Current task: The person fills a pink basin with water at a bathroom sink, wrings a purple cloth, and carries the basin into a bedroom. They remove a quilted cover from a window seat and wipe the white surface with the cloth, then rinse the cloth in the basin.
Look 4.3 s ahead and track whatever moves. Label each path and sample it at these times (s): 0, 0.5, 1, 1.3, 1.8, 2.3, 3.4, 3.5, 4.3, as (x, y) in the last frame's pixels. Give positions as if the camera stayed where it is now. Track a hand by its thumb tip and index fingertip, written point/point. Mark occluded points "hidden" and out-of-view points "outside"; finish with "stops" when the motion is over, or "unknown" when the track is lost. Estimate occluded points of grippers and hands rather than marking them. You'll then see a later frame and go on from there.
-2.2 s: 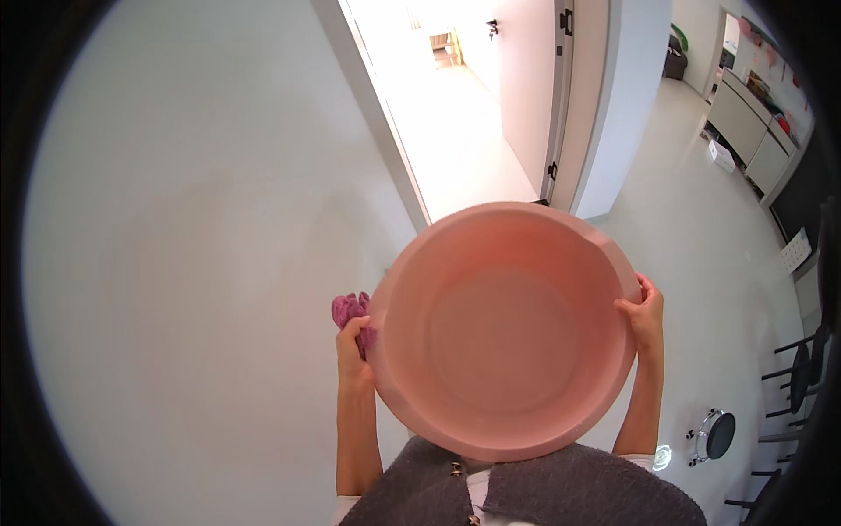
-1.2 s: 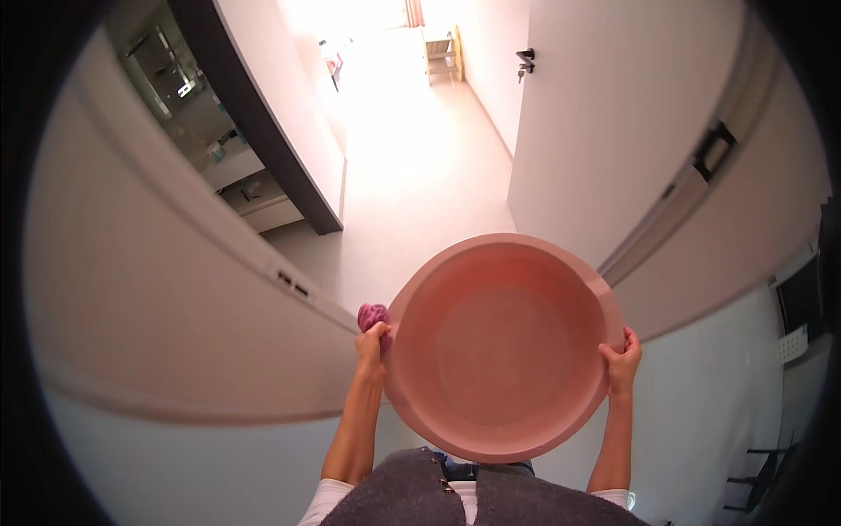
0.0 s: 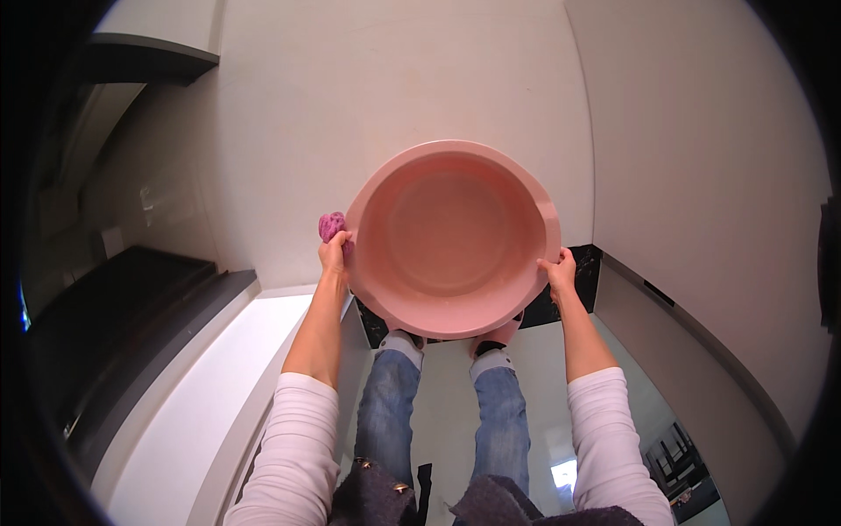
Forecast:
pink plastic basin: (452, 239) (473, 248) (473, 248) (473, 248) (473, 248) hidden hidden hidden hidden
purple cloth: (332, 227) (373, 294) (369, 409) (519, 416) (676, 475) (687, 523) (753, 414) (761, 406) (809, 322)
left hand: (350, 232)/(348, 233) (387, 297)/(377, 299) (373, 395)/(359, 390) (482, 447)/(490, 429) (659, 492)/(673, 471) (712, 517)/(702, 508) (795, 362)/(793, 357) (797, 358)/(795, 352) (808, 325)/(809, 317)
right hand: (538, 263)/(552, 249) (543, 361)/(544, 348) (617, 463)/(620, 452) (577, 521)/(579, 513) outside/(626, 520) (691, 525)/(690, 517) (755, 415)/(753, 414) (762, 406)/(760, 405) (811, 322)/(809, 320)

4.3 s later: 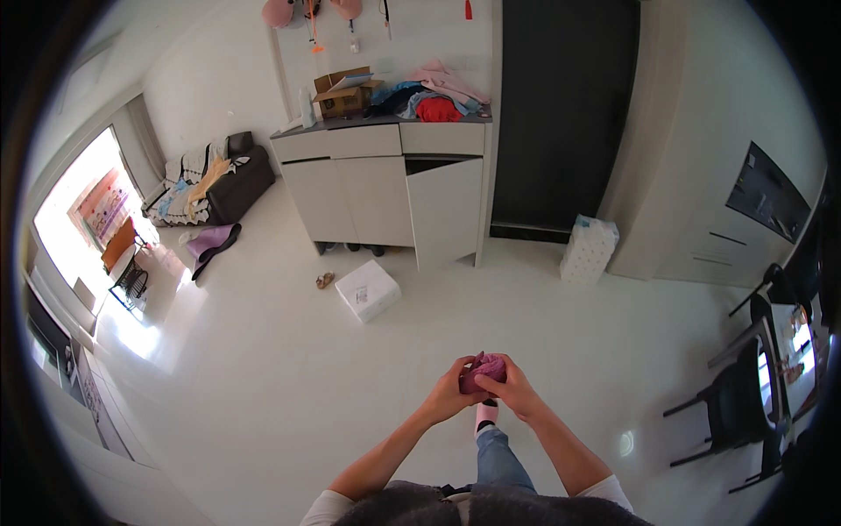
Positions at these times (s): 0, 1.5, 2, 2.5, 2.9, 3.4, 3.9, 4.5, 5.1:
purple cloth: (484, 372) (378, 208) (405, 217) (422, 253) (435, 345) outside hidden hidden hidden
left hand: (486, 394)/(475, 358) (386, 206)/(382, 210) (407, 211)/(404, 217) (425, 244)/(418, 254) (438, 331)/(428, 352) outside unknown
right hand: (478, 375)/(482, 357) (448, 74)/(446, 65) unknown

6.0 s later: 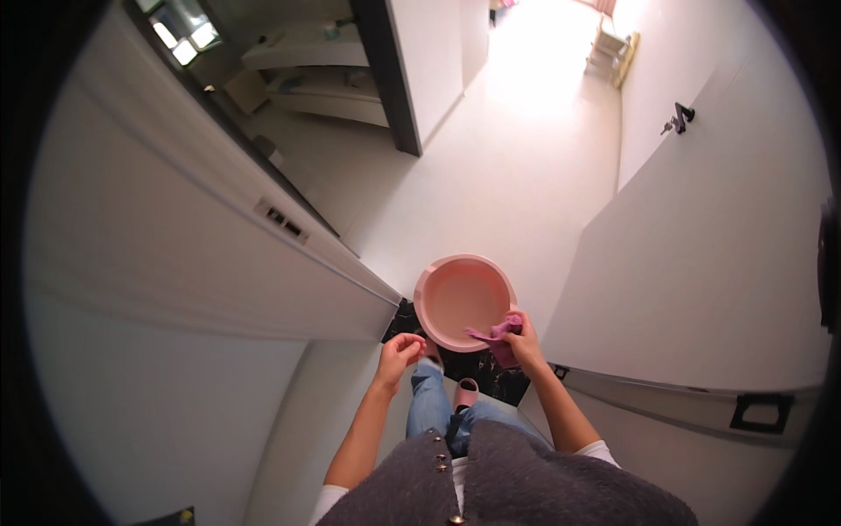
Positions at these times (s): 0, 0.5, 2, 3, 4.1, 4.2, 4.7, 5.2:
pink plastic basin: (464, 302) (464, 302) (541, 157) (556, 35) outside outside outside outside
purple cloth: (501, 339) (525, 357) hidden hidden hidden hidden hidden hidden
left hand: (419, 342)/(423, 340) (415, 294)/(414, 295) (456, 133)/(464, 138) (506, 19)/(511, 24) outside outside outside outside
right hand: (503, 335)/(509, 313) (528, 354)/(528, 354) (611, 174)/(610, 180) (603, 47)/(601, 52) outside outside outside outside

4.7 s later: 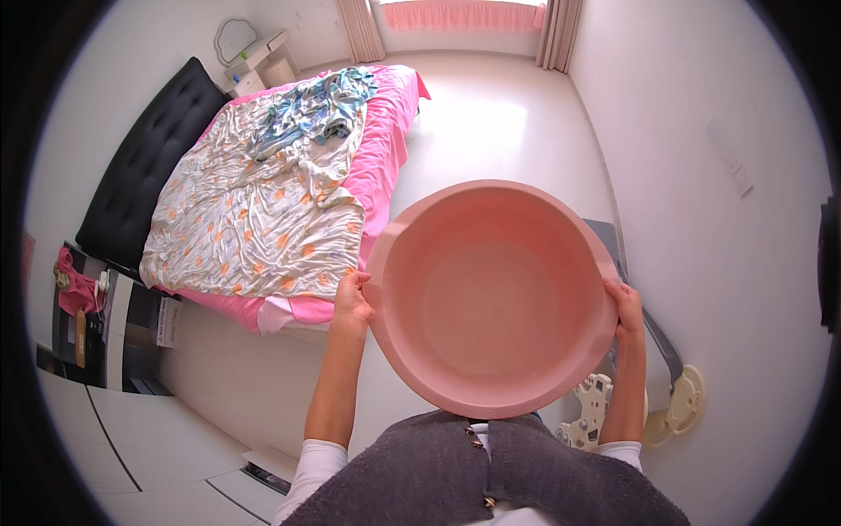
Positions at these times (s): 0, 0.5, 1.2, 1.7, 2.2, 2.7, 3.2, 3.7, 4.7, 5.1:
pink plastic basin: (493, 299) (481, 117) (478, 37) (472, 18) (465, 21) (461, 45) (459, 57) (460, 47) stops
purple cloth: hidden hidden hidden hidden hidden hidden (490, 67) (492, 52) (485, 0) outside
left hand: (367, 275)/(378, 272) (397, 110)/(402, 114) (423, 38)/(427, 40) (434, 18)/(436, 20) (429, 29)/(433, 31) (432, 53)/(436, 54) (429, 66)/(432, 68) (454, 47)/(455, 49) outside outside
right hand: (606, 282)/(601, 284) (557, 99)/(555, 107) (522, 26)/(522, 32) (510, 14)/(510, 19) (495, 22)/(496, 26) (490, 52)/(491, 57) (487, 64)/(488, 70) (492, 51)/(499, 52) outside outside

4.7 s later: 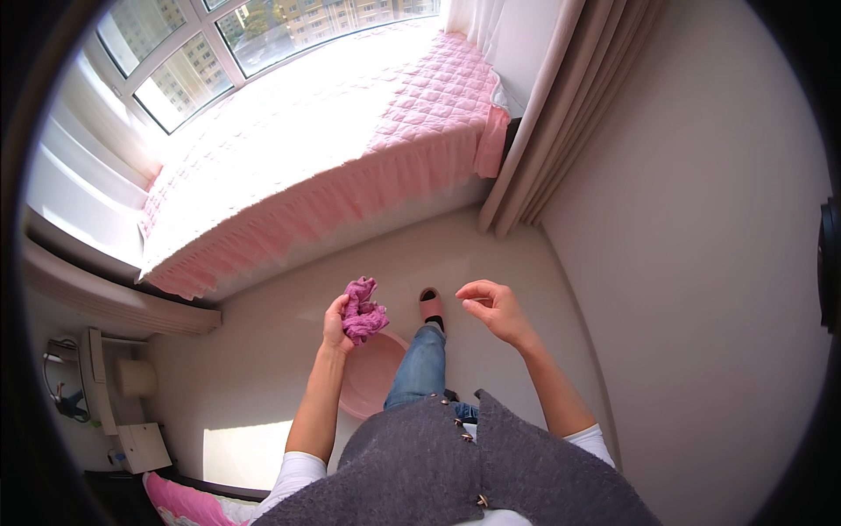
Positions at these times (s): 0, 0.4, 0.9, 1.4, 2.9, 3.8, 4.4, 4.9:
purple cloth: (363, 312) (310, 229) (336, 144) (442, 67) (537, 154) (524, 120) (533, 143) (527, 141)
pink quilted cover: (322, 151) (322, 151) (357, 131) (348, 105) (383, 94) stops
beige curtain with black lining: (565, 112) (565, 112) (565, 112) (565, 112) (631, 150) (632, 183) (628, 170) (635, 180)
left hand: (347, 291)/(361, 286) (305, 211)/(308, 209) (331, 132)/(334, 131) (439, 59)/(448, 65) (535, 144)/(541, 148) (524, 122)/(527, 124) (532, 130)/(536, 134) (528, 139)/(527, 143)
right hand: (466, 302)/(460, 295) (460, 154)/(456, 154) (497, 102)/(503, 100) (475, 86)/(475, 83) (601, 176)/(622, 191) (598, 212)/(618, 223) (588, 199)/(600, 208) (587, 214)/(601, 220)

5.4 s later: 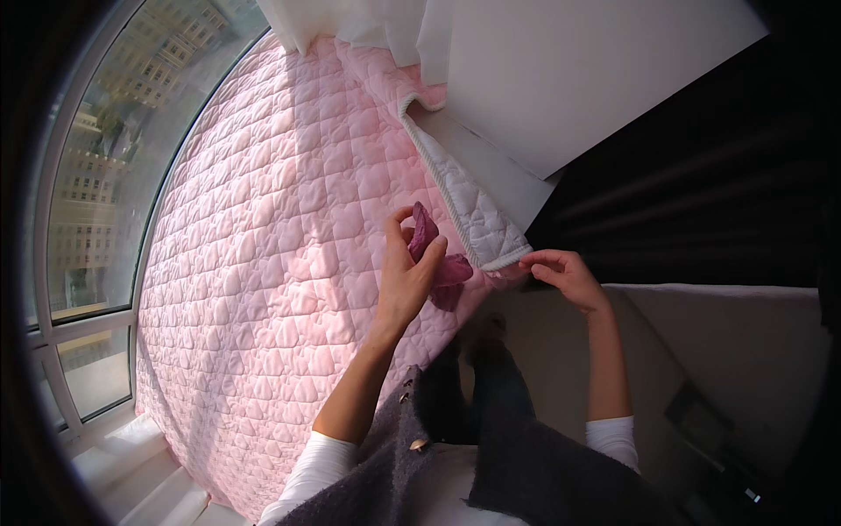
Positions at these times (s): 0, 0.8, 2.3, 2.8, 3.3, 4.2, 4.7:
purple cloth: (435, 259) (295, 353) hidden hidden hidden outside outside
pink quilted cover: (282, 270) (256, 307) (293, 509) (267, 524) outside outside outside
left hand: (441, 241)/(420, 212) (298, 328)/(251, 322) unknown
right hand: (533, 269)/(523, 261) (325, 351)/(309, 346) (228, 385)/(217, 373) (217, 446)/(212, 438) (195, 444)/(180, 440) (189, 483)/(183, 481) unknown

